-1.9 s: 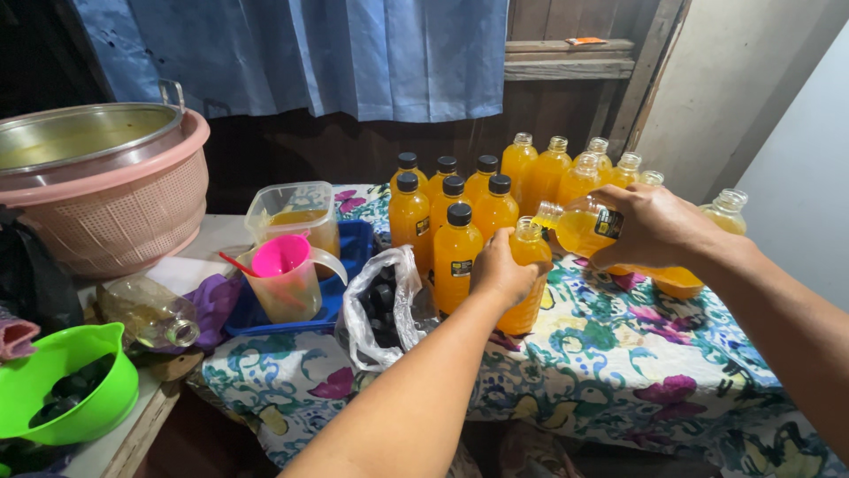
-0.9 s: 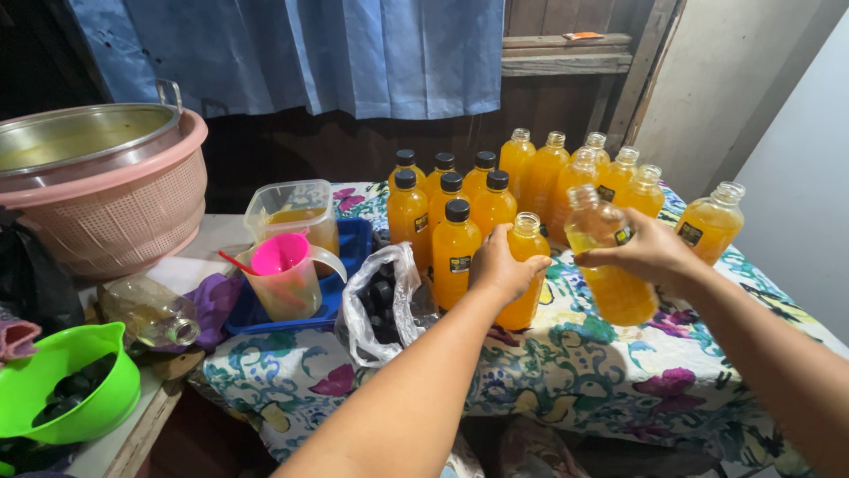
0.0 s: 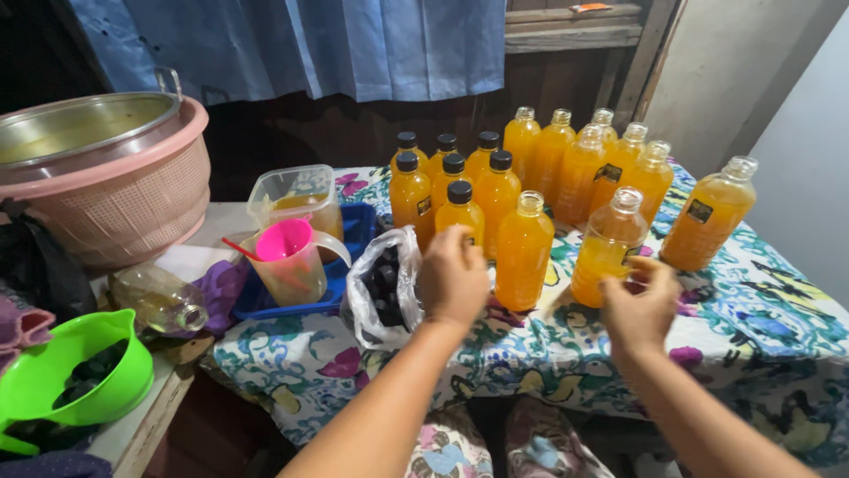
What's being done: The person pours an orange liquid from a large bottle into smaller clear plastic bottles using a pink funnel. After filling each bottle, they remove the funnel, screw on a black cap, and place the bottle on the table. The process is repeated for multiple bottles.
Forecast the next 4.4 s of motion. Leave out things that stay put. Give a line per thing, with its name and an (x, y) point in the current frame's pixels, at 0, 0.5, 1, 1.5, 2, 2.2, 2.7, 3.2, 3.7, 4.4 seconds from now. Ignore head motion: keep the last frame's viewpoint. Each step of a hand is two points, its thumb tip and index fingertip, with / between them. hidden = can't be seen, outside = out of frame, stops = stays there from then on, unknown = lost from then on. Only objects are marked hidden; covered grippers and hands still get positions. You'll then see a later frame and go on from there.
black bottle cap: hidden hidden hidden hidden (465, 221) (521, 190) (539, 194) stops
left hand: (471, 249)/(467, 234) (382, 286)/(378, 268) (394, 293)/(388, 285) (386, 270)/(374, 269) (455, 212)/(460, 216) (496, 191)/(498, 203) (556, 233)/(526, 208) (554, 238)/(525, 210) stops
right hand: (605, 278)/(632, 260) (400, 317)/(393, 302) (409, 314)/(408, 292) (417, 288)/(416, 276) (464, 248)/(459, 207) (512, 210)/(510, 178) (539, 210)/(529, 185) (527, 209)/(532, 186) (531, 209)/(531, 181) (534, 210)/(520, 189)

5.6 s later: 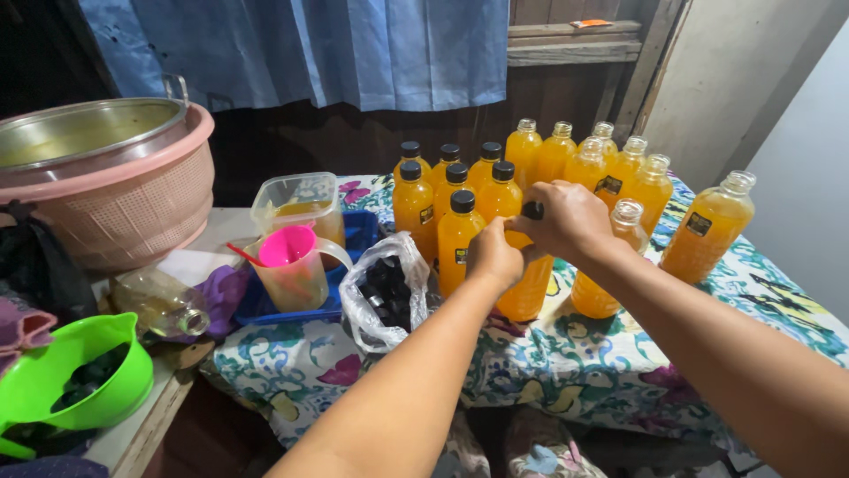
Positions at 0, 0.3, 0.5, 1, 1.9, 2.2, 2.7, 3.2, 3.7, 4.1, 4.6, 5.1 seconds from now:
orange juice bottle: (527, 270) (521, 262) (521, 262) (521, 262) (521, 262) (521, 262) (520, 261) (508, 256) (455, 249) (442, 250) stops
orange juice bottle: (458, 246) (458, 246) (458, 246) (458, 246) (458, 246) (458, 246) (459, 247) (452, 241) (403, 243) stops
clear plastic bag of black caps: (385, 292) (385, 292) (394, 290) (395, 302) (700, 299) (693, 292) stops
black bottle cap: (533, 210) (529, 210) (529, 210) (529, 210) (529, 210) (529, 210) (526, 209) (513, 207) (454, 202) (441, 204) (444, 198) (444, 198)
left hand: (543, 249)/(512, 227) (481, 255)/(470, 242) (374, 279)/(369, 268) (358, 294)/(353, 293) (655, 295)/(657, 299) (663, 303)/(658, 283) (472, 294)/(435, 284) (477, 263)/(446, 265) (418, 266)/(391, 252) (416, 266)/(386, 255) (413, 260)/(373, 238) (581, 223)/(577, 212)
right hand: (510, 226)/(533, 206) (502, 219)/(524, 187) (429, 292)/(445, 268) (431, 299)/(435, 292) (758, 259)/(761, 260) (729, 273)/(762, 243) (509, 292)/(554, 257) (496, 287)/(522, 257) (451, 288)/(477, 265) (442, 285)/(461, 268) (457, 273)/(478, 249) (676, 201)/(699, 186)

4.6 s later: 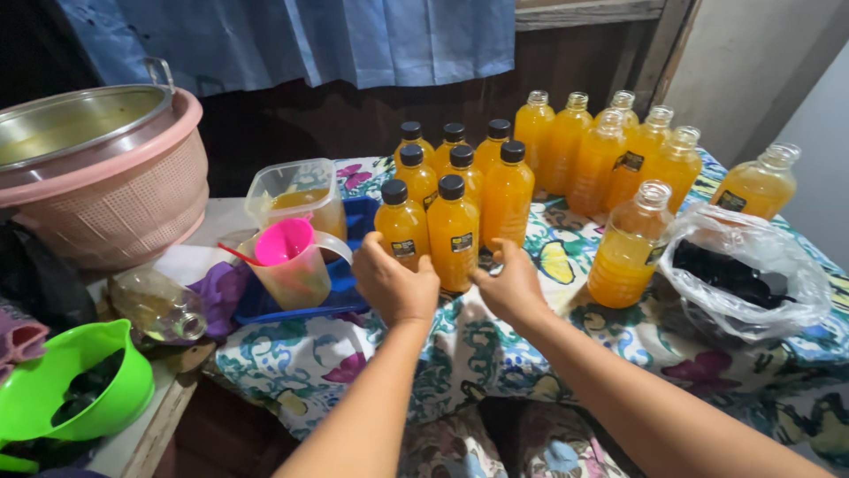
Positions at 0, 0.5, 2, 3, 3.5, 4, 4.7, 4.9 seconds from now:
partly filled clear juice bottle: (629, 250) (629, 250) (629, 250) (629, 250) (642, 248) (617, 243) (611, 215) (614, 207)
orange juice bottle: (753, 189) (753, 189) (784, 127) (520, 275) stops
left hand: (424, 257)/(381, 235) (612, 214)/(607, 201) (758, 198)/(695, 101) (529, 288)/(497, 224) (547, 284)/(495, 222) stops
right hand: (472, 268)/(494, 242) (722, 184)/(750, 166) (790, 115)/(842, 76) (519, 282)/(531, 227) (683, 254)/(609, 267) (642, 222)/(595, 249) (623, 174)/(609, 185) (617, 173)/(607, 182)

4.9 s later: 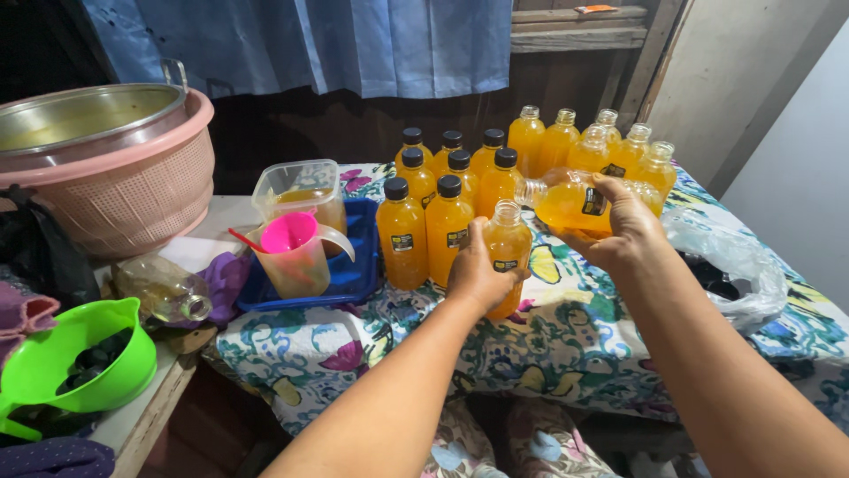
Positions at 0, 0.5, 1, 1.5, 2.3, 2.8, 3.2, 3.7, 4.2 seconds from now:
partly filled clear juice bottle: (592, 203) (596, 193) (596, 190) (598, 186) (597, 187) (597, 188) (596, 188) (596, 188) (570, 209)
right hand: (595, 174)/(587, 184) (594, 169)/(585, 171) (596, 163)/(589, 169) (595, 161)/(590, 169) (596, 162)/(591, 169) (596, 163)/(592, 167) (595, 163)/(592, 170) (595, 163)/(590, 169) (596, 185)/(567, 212)

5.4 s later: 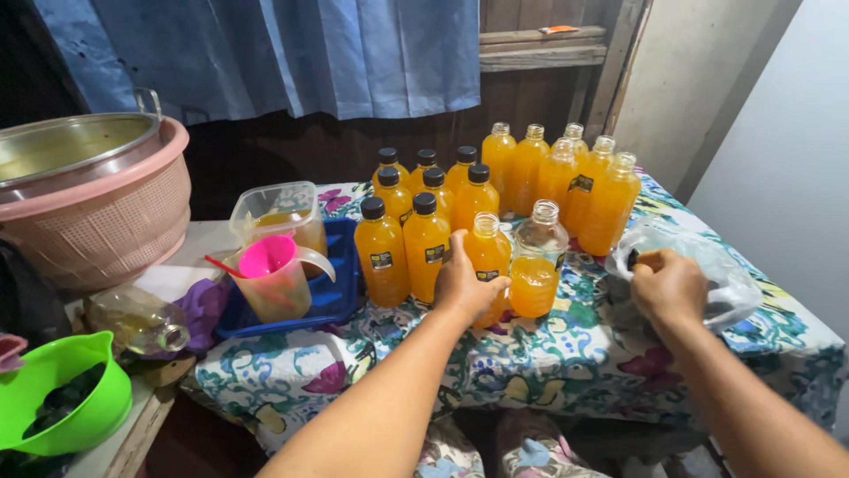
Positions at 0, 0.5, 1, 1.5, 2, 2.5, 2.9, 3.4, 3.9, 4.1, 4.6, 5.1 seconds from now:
black bottle cap: hidden hidden (645, 206) (489, 202) (485, 212) (485, 213) (488, 216) (484, 219) stops
right hand: (644, 265)/(642, 258) (645, 266)/(645, 260) (646, 204)/(649, 192) (480, 213)/(492, 202) (485, 226)/(478, 201) (470, 232)/(493, 209) (487, 236)/(478, 212) (498, 233)/(464, 219) (465, 243)/(501, 221) (468, 236)/(494, 211) (484, 236)/(458, 208) (474, 231)/(480, 211)

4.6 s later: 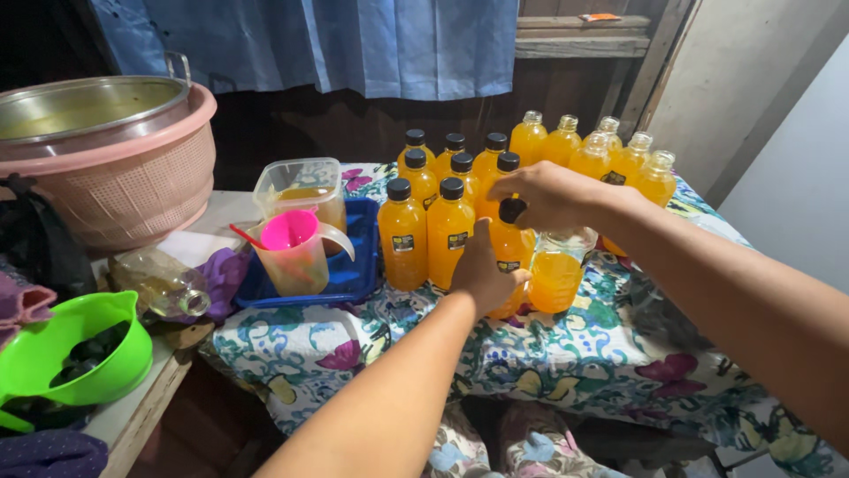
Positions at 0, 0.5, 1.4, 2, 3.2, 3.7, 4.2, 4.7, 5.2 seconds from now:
partly filled clear juice bottle: (558, 266) (558, 266) (558, 266) (558, 266) (528, 270) (473, 268) (465, 273) stops
orange juice bottle: (509, 260) (509, 261) (510, 263) (497, 237) stops
black bottle cap: (512, 210) (512, 204) (507, 209) (498, 183) stops
left hand: (527, 276)/(485, 219) (526, 274)/(485, 216) (530, 278)/(481, 217) (506, 310)/(475, 268) (519, 276)/(490, 242) (482, 263)/(442, 220) (579, 281)/(570, 237) (575, 316)/(543, 273) (565, 338)/(541, 283)
right hand: (514, 227)/(488, 196) (503, 221)/(510, 201) (500, 237)/(504, 212) (495, 206)/(491, 180) (520, 288)/(539, 260) (466, 291)/(486, 265) (567, 283)/(577, 266) (561, 242)/(582, 238) (558, 207)/(602, 198)

